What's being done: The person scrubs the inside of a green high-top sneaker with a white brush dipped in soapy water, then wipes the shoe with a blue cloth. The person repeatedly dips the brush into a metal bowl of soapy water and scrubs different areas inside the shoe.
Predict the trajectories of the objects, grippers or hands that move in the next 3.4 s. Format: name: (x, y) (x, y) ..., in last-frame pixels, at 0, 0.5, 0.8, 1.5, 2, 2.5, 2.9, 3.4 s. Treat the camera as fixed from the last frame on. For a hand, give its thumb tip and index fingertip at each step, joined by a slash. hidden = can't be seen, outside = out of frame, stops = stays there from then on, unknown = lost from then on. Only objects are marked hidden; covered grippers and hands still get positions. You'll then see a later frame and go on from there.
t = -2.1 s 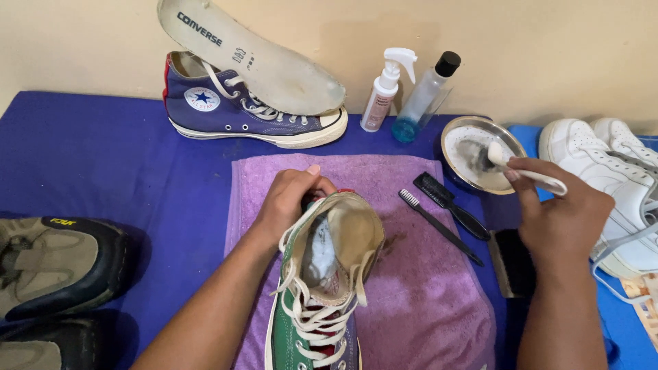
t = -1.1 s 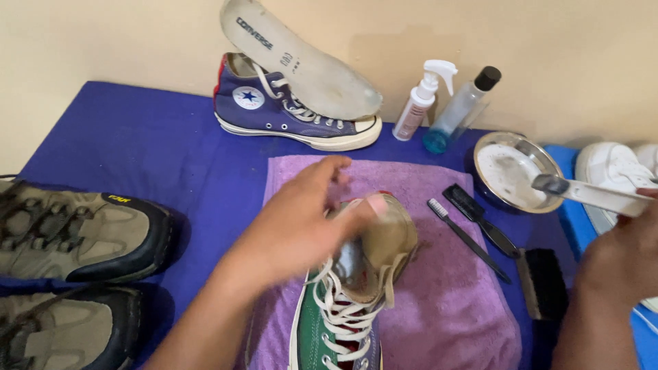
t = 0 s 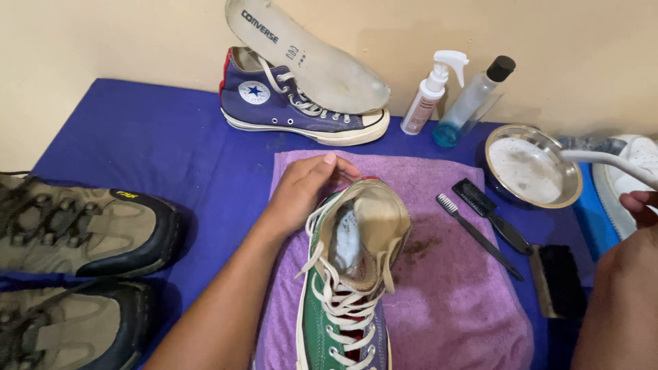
white long-handled brush: (612, 161) (527, 220) (425, 256) (367, 254) (372, 252) (394, 237) (362, 246) (390, 235)
left hand: (333, 154)/(356, 175) (349, 171)/(357, 184) (346, 164)/(361, 184) (348, 159)/(367, 207) (349, 161)/(373, 206) (349, 161)/(372, 205) (354, 162)/(359, 207) (353, 161)/(362, 210)
right hand: outside (631, 255)/(611, 247) (415, 257)/(402, 264) (359, 241)/(359, 239) (357, 235)/(357, 233) (378, 235)/(370, 241) (363, 224)/(372, 242) (380, 227)/(367, 239)

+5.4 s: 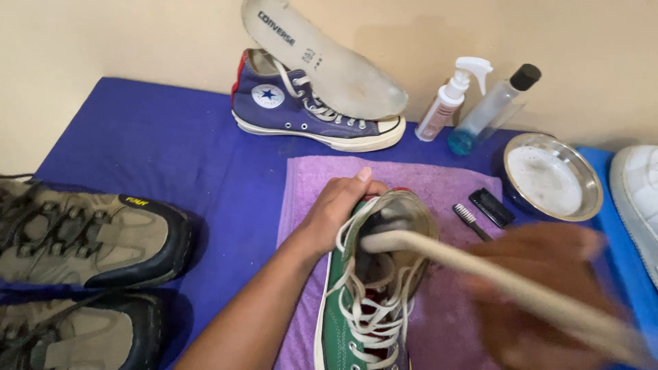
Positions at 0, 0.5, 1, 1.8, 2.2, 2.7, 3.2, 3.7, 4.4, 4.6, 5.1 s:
green multicolor high-top sneaker: (370, 286) (367, 289) (365, 291) (369, 290) (369, 292) (370, 293) (375, 292) (359, 295) (369, 279) (383, 244) (375, 288)
white long-handled brush: (493, 275) (563, 220) (484, 265) (461, 215) stops
left hand: (368, 168)/(385, 215) (362, 165)/(391, 211) (364, 167)/(394, 202) (370, 175)/(352, 199) (370, 170)/(343, 199) (369, 166)/(338, 204) (377, 176)/(379, 211) (378, 178)/(360, 212) (332, 147)/(337, 176) (278, 132)/(311, 170) (298, 355)/outside
right hand: (552, 253)/(554, 290) (644, 194)/(621, 192) (463, 232)/(481, 228) (441, 250)/(430, 248) (443, 244)/(434, 247) (437, 248)/(432, 247) (448, 248)/(448, 256) (386, 281)/(378, 274) (435, 351)/(410, 322) (468, 267)/(448, 256) (397, 227)/(377, 232)

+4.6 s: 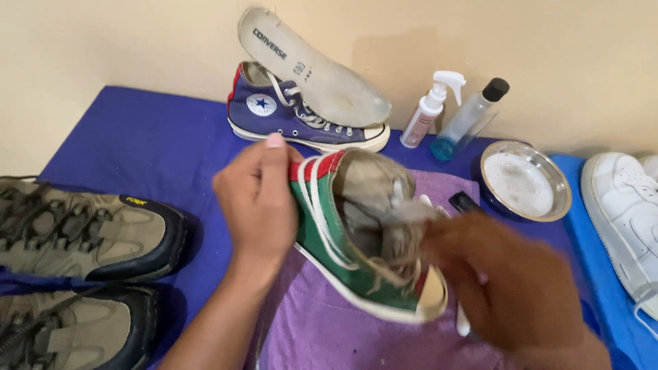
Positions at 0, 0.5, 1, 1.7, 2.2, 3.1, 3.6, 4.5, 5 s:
green multicolor high-top sneaker: (365, 236) (356, 270) (392, 282) (389, 282) stops
blue cloth: (590, 319) hidden hidden hidden (625, 293) (429, 143) (420, 163) (437, 151) (434, 171)
left hand: (275, 139)/(304, 173) (288, 321)/(321, 349) (381, 286)/(375, 258) (377, 236)/(375, 230) outside/(600, 255) (307, 24)/(275, 58) (280, 102)/(289, 76) (284, 88)/(294, 60) (281, 83)/(319, 69)
right hand: (440, 258)/(423, 249) (376, 219)/(358, 224) (438, 252)/(423, 212) unknown

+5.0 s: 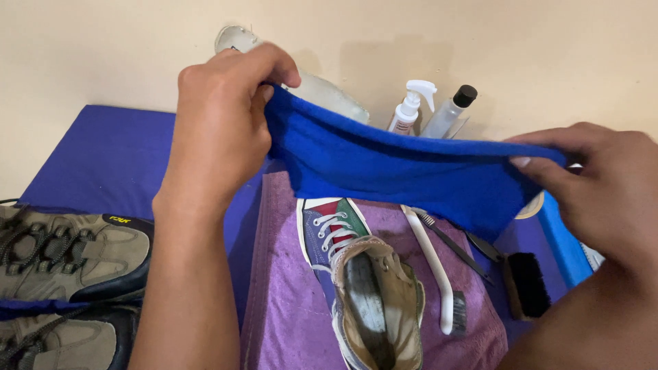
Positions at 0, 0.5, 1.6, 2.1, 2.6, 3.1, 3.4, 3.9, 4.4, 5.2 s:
green multicolor high-top sneaker: (360, 280) (360, 280) (360, 280) (360, 280) (360, 280) (360, 280) (360, 280) (362, 291) (334, 203) (336, 228)
blue cloth: (406, 175) (428, 164) (434, 160) (394, 144) (419, 159) (426, 173) (461, 214) (460, 208) (356, 272) (423, 282)
left hand: (256, 97)/(291, 83) (278, 100)/(293, 85) (278, 87)/(294, 66) (345, 94)/(343, 75) (398, 101)/(346, 58) (372, 122)/(355, 121) (344, 138)/(317, 177) (339, 255)/(329, 250) (332, 226)/(331, 240) (351, 252)/(321, 277)
right hand: (520, 157)/(512, 138) (598, 123)/(580, 106) (592, 130)/(606, 124) (457, 116)/(436, 116) (430, 147)/(459, 71) (455, 188)/(477, 95) (500, 183)/(498, 134) (493, 199)/(495, 164) (393, 341)/(366, 294) (409, 309)/(415, 246)

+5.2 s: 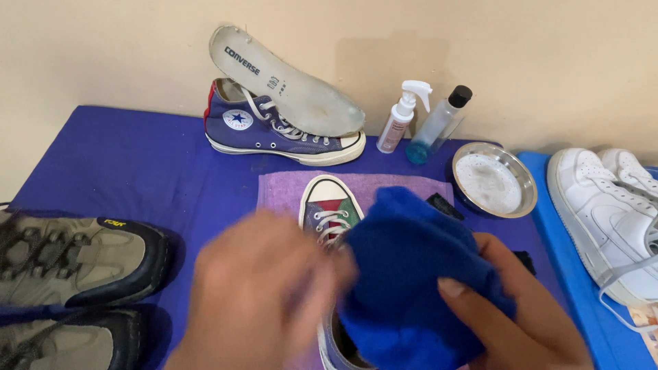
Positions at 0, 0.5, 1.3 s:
green multicolor high-top sneaker: (331, 231) (334, 232) (363, 264)
blue cloth: (416, 283) (349, 302) (358, 305)
left hand: (346, 255)/(316, 279) (453, 226)/(456, 238) (330, 256)/(339, 248)
right hand: (403, 310)/(409, 247) (394, 300)/(380, 289) (367, 338)/(355, 281)

